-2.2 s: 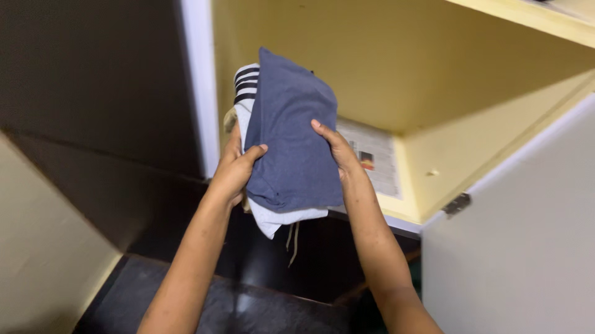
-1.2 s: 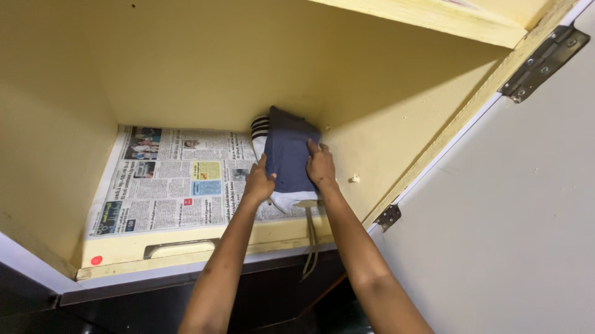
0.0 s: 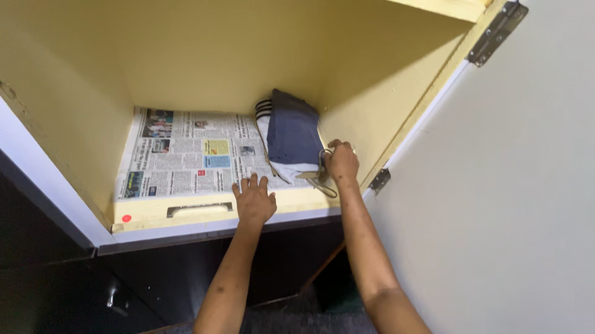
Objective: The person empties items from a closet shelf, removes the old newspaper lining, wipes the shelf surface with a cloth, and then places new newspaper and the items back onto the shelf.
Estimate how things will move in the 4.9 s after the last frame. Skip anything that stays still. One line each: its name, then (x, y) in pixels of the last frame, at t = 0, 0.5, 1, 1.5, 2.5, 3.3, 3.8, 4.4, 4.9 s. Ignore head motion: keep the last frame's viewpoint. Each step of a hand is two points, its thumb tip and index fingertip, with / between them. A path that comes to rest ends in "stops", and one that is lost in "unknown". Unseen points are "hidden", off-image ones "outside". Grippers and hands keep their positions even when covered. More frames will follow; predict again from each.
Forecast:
left hand: (272, 194)/(263, 179) (262, 186)/(255, 169) (262, 186)/(252, 169) (261, 186)/(251, 169) (259, 186)/(250, 168) (254, 178)/(245, 162) (75, 282)/(67, 272) outside outside
right hand: (326, 154)/(332, 147) (270, 140)/(296, 111) (277, 138)/(288, 116) (271, 126)/(282, 106) (276, 145)/(308, 119) (241, 139)/(249, 124) (63, 276)/(53, 269) outside outside

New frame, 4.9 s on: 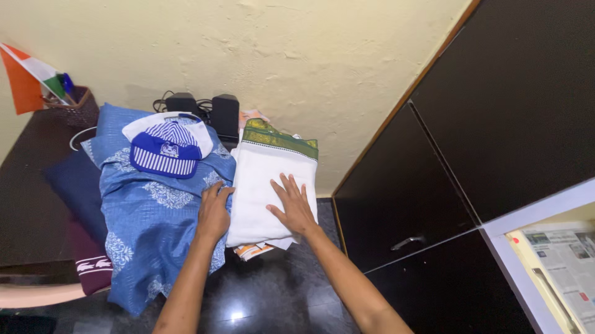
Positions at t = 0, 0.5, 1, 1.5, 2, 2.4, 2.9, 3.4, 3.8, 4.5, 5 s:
white cloth with green-gold border: (274, 184) (274, 184) (283, 154) (277, 186) (279, 184) (271, 190) (276, 186) (332, 170) (523, 236) outside outside
left hand: (220, 206)/(231, 188) (232, 193)/(232, 186) (229, 182)/(233, 183) (252, 159)/(214, 145) (264, 167)/(249, 162) (247, 171)/(225, 157) (266, 198)/(231, 160) (314, 174)/(287, 128) (474, 234)/(481, 176) outside (569, 251)/(544, 235)
right hand: (267, 208)/(273, 180) (272, 227)/(260, 201) (308, 142)/(302, 146) (273, 242)/(261, 220) (275, 219)/(271, 209) (299, 188)/(317, 181) (290, 183)/(296, 171) (347, 173)/(343, 157) (509, 252)/(504, 220) outside outside

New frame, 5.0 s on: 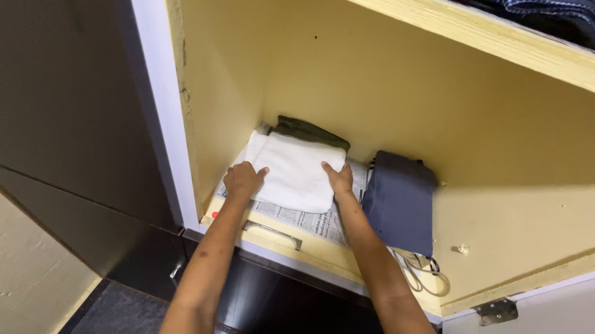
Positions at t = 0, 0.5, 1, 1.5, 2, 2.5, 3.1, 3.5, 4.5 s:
white cloth with green-gold border: (296, 167) (288, 151) (278, 175) (268, 181) stops
left hand: (267, 171)/(249, 173) (248, 169)/(239, 159) (241, 181)/(225, 163) (268, 203)/(268, 186) (272, 211)/(262, 188) (270, 213)/(259, 189) (254, 197)/(240, 181) (233, 193)/(232, 179) outside
right hand: (323, 163)/(334, 162) (318, 152)/(331, 142) (311, 175)/(324, 161) (291, 177)/(316, 153) (267, 154)/(273, 136) (279, 173)/(291, 155) (250, 161)/(257, 141) (239, 191)/(241, 172) outside

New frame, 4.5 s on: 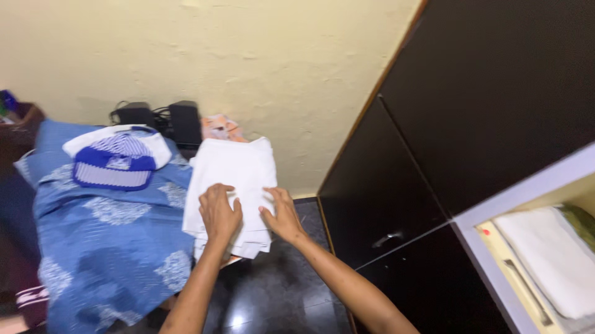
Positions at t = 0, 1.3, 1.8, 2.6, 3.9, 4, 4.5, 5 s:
folded white garment with snap buttons: (232, 190) (243, 197) (210, 188) (206, 187) (211, 160) (225, 168) (190, 148) (204, 132)
folded white garment: hidden hidden (254, 203) (256, 201) (302, 150) (265, 157) (235, 169) (239, 165)
left hand: (236, 202)/(232, 192) (210, 208)/(207, 186) (210, 189)/(208, 190) (206, 174)/(204, 166) (212, 147)/(217, 138) (229, 145)/(207, 130) (219, 156)/(222, 155) (230, 150)/(209, 128)
right hand: (262, 209)/(266, 189) (269, 198)/(282, 190) (221, 223)/(218, 210) (259, 203)/(262, 194) (290, 138)/(296, 122) (253, 156)/(263, 133) (302, 134)/(305, 103) (297, 161)/(287, 159)

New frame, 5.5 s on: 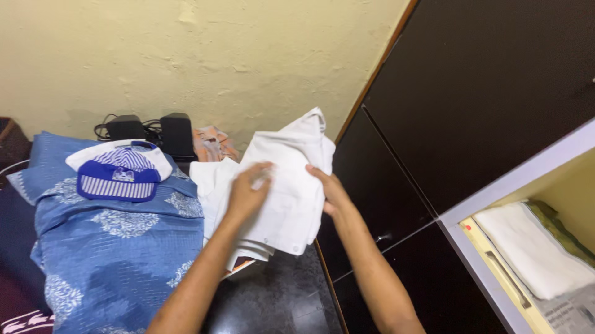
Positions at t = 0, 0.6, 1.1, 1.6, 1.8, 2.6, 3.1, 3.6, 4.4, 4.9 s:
folded white garment with snap buttons: (284, 186) (317, 154) (366, 205) (496, 266) (545, 267) (514, 233) (503, 237) stops
folded white garment: (325, 162) (336, 220) (347, 276) (456, 321) (500, 313) (497, 263) hidden hidden hidden hidden
left hand: (269, 180)/(270, 164) (261, 172)/(264, 167) (328, 186)/(346, 190) (472, 215)/(490, 237) (517, 210)/(534, 225) (503, 221)/(501, 208) (532, 268)/(522, 214) (528, 266)/(518, 215) (527, 266)/(517, 215) (470, 235)/(487, 221)
right hand: (309, 168)/(302, 166) (361, 135)/(339, 135) (421, 195)/(400, 189) (566, 289)/(540, 276) outside/(584, 278) (554, 258)/(574, 263) outside (582, 204)/outside (531, 213)/(549, 206) (470, 241)/(483, 221)

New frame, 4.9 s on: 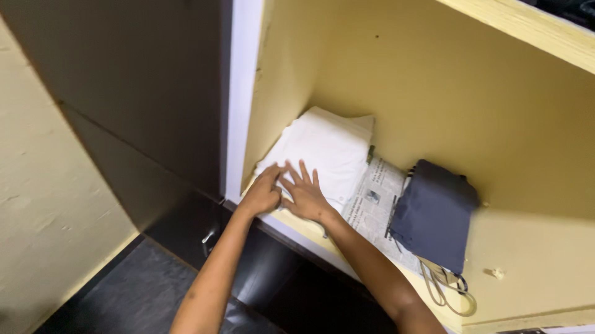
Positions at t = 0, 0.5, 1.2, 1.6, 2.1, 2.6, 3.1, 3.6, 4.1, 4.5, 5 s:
left hand: (277, 190)/(283, 166) (123, 282)/(130, 254) outside outside outside outside unknown
right hand: (279, 197)/(279, 169) (131, 290)/(125, 278) outside outside outside outside outside outside outside outside outside

